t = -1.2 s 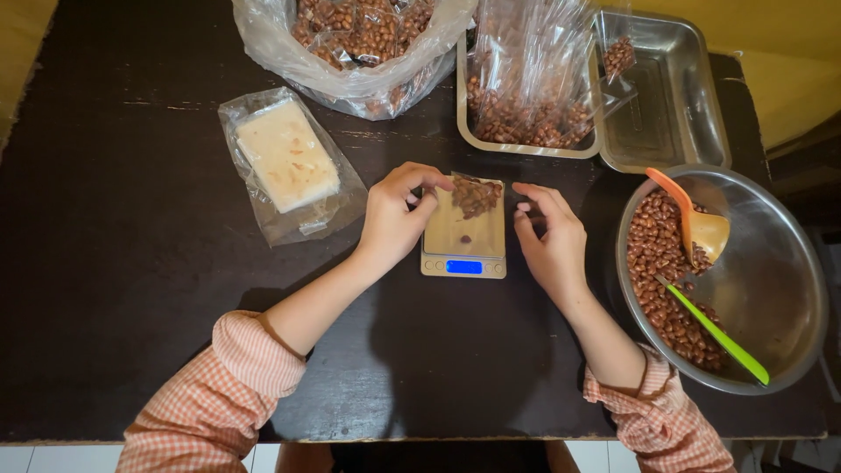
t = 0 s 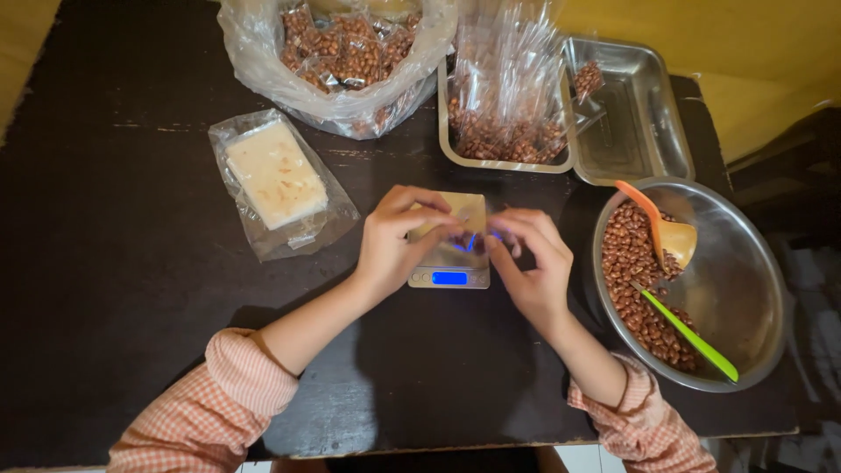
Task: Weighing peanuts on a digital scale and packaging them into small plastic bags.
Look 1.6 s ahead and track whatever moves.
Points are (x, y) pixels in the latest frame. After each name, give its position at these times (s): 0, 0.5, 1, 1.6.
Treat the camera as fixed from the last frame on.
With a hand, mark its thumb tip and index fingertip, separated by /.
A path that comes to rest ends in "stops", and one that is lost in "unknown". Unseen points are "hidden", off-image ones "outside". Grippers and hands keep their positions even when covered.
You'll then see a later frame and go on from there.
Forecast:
small clear bag of peanuts: (470, 240) (601, 269) (667, 115) (616, 96)
left hand: (456, 225)/(457, 222) (479, 247)/(469, 245) (596, 100)/(592, 101) (590, 52)/(595, 55)
right hand: (494, 238)/(490, 222) (666, 259)/(657, 250) (717, 90)/(704, 82) (640, 68)/(629, 74)

